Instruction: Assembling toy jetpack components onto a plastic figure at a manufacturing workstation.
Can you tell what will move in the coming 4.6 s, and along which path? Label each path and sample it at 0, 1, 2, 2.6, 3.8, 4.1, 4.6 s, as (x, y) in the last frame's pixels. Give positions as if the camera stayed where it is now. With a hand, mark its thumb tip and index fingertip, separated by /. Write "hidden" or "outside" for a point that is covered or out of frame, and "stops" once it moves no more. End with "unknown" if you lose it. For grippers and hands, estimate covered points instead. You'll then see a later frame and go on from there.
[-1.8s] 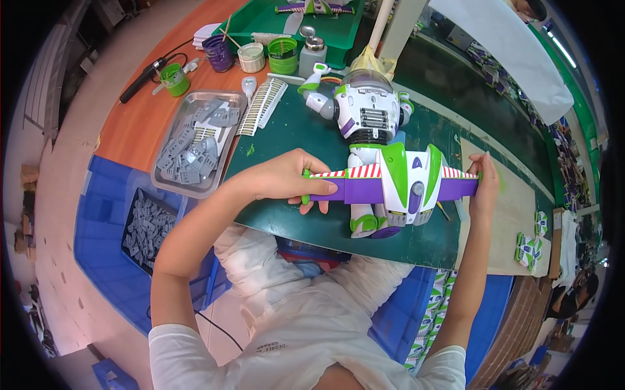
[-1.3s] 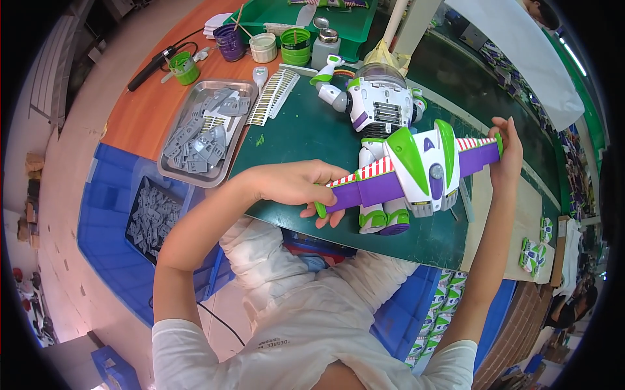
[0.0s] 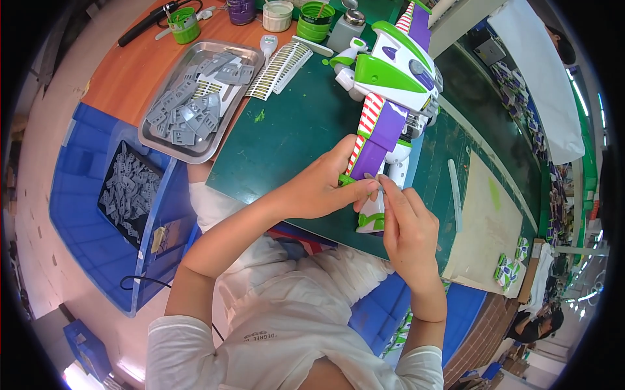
toy jetpack with purple wings: (398, 73) (426, 75) (432, 84) (438, 87) (428, 87) stops
small metal blade: (377, 183) (387, 182) (388, 188) (395, 186) stops
left hand: (376, 188)/(377, 159) (392, 193)/(393, 160) (394, 196)/(393, 169) (399, 197)/(400, 170) (396, 192)/(398, 168) stops
right hand: (387, 206)/(384, 180) (399, 216)/(396, 181) (403, 215)/(399, 188) (400, 219)/(404, 184) (400, 215)/(401, 183) (404, 216)/(404, 182) (405, 215)/(407, 182)

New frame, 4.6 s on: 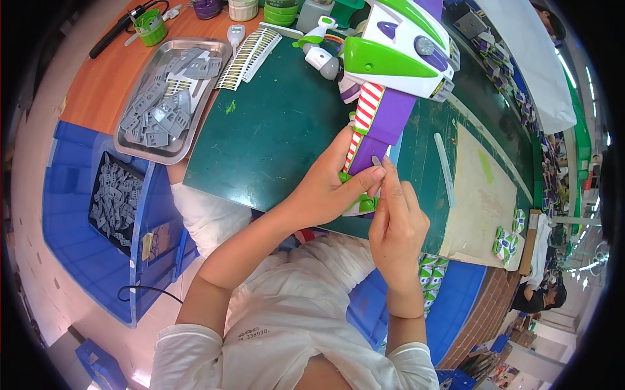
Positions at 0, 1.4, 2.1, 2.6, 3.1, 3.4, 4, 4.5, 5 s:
toy jetpack with purple wings: (401, 51) (394, 59) (401, 56) (403, 56) (410, 60) (404, 58) (397, 59) (292, 87) (259, 134)
small metal blade: (378, 162) (372, 166) (378, 166) (379, 167) (379, 166) (375, 166) (421, 156) hidden hidden
white sanding file: (445, 170) (445, 170) (445, 170) (445, 170) (445, 170) (445, 170) (445, 170) (445, 166) (308, 210)
left hand: (382, 169)/(382, 143) (377, 174)/(379, 148) (384, 173)/(382, 147) (384, 174)/(383, 153) (384, 175)/(379, 157) (383, 174)/(379, 155) (365, 154)/(366, 137) (284, 190)/(288, 176) (270, 229)/(269, 201)
right hand: (392, 194)/(389, 158) (390, 204)/(384, 163) (396, 204)/(389, 163) (395, 201)/(390, 163) (392, 202)/(388, 164) (394, 201)/(388, 164) (421, 176)/(425, 154) (447, 165)/(456, 157) (325, 227)/(329, 213)

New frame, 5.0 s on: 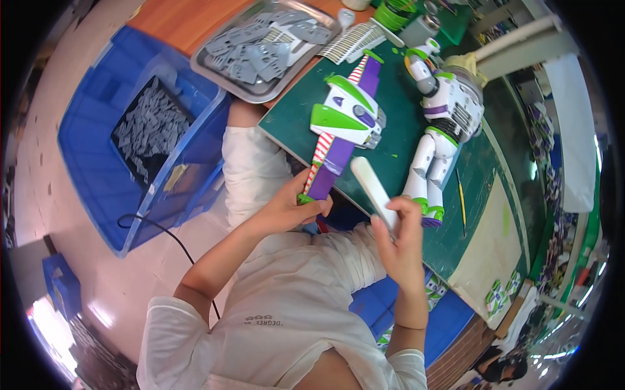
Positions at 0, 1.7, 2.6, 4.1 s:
toy jetpack with purple wings: (349, 113) (351, 95) (347, 101) (474, 168)
white sanding file: (377, 195) (321, 154) (482, 156) (488, 205)
left hand: (326, 202)/(331, 177) (324, 188)/(325, 188) (318, 185)/(320, 189) (401, 116)/(384, 145)
right hand: (380, 217)/(391, 205) (345, 182)/(328, 155) (476, 182)/(489, 161) (541, 183)/(525, 188)

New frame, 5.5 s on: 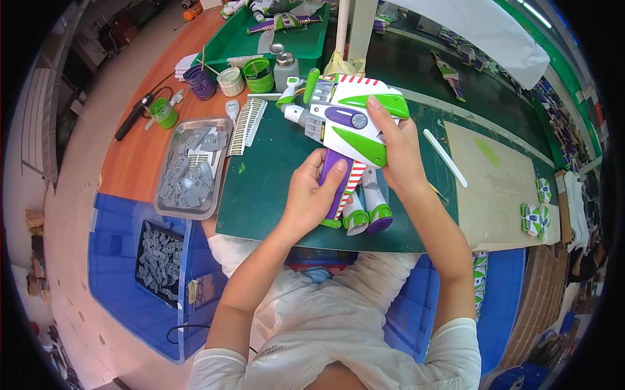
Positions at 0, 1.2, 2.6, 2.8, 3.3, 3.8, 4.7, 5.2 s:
toy jetpack with purple wings: (356, 119) (337, 112) (349, 104) (358, 106) (372, 131) (439, 211) (450, 351) hidden
left hand: (344, 160)/(346, 164) (310, 130)/(314, 129) (341, 109)/(339, 89) (342, 108)/(339, 91) (360, 147)/(327, 107) (420, 227)/(443, 182) (445, 224)/(448, 212) (424, 175)/(426, 167)
right hand: (372, 102)/(362, 98) (343, 96)/(338, 76) (349, 80)/(344, 73) (413, 81)/(408, 78) (386, 144)/(411, 117) (419, 240)/(440, 212) (450, 342)/(456, 355) (496, 299)/(506, 300)

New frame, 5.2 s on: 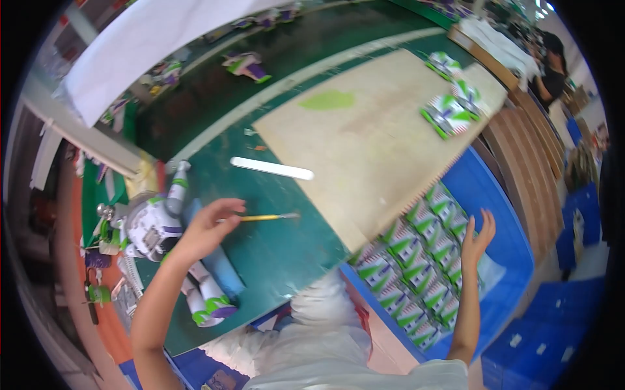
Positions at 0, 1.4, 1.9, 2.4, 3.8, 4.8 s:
toy jetpack with purple wings: (244, 65) (192, 120) (177, 241) (147, 290) (160, 223) (162, 214)
toy jetpack with purple wings: hidden (314, 115) (307, 128) stops
left hand: (239, 222)/(243, 205) (188, 163)/(197, 163) (122, 277)/(143, 291) (104, 297)/(126, 288) (152, 252)/(157, 246) (108, 246)/(107, 232)
right hand: (472, 221)/(484, 212) (359, 144)/(358, 139) (202, 165)/(208, 182) (131, 299)/(131, 277) (137, 226)/(124, 212) (138, 211)/(135, 198)

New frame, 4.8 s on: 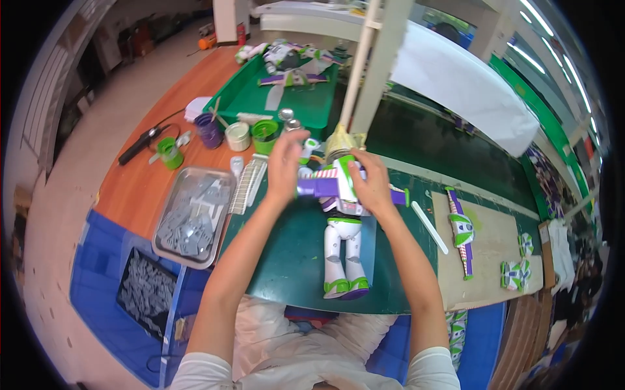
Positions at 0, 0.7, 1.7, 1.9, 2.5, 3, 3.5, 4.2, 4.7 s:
toy jetpack with purple wings: (349, 183) (347, 182) (412, 278) (428, 316) (446, 381) hidden hidden hidden hidden
white liner sheet: (469, 88) (469, 88) (469, 88) (469, 88) (469, 88) (469, 88) (471, 86) (465, 80) (472, 73)
left hand: (297, 152)/(303, 140) (336, 188)/(315, 168) (395, 295)/(422, 248) (420, 321)/(448, 291) (437, 217)/(433, 210) (472, 129)/(488, 121) (483, 112)/(497, 105) (510, 119)/(507, 106) outside
right hand: (350, 165)/(351, 153) (383, 190)/(383, 178) (391, 300)/(401, 280) (410, 333)/(428, 307) (446, 374)/(449, 386) (459, 367)/(462, 373) (500, 266)/(508, 254) (517, 96)/(524, 106) (526, 102)/(532, 114)

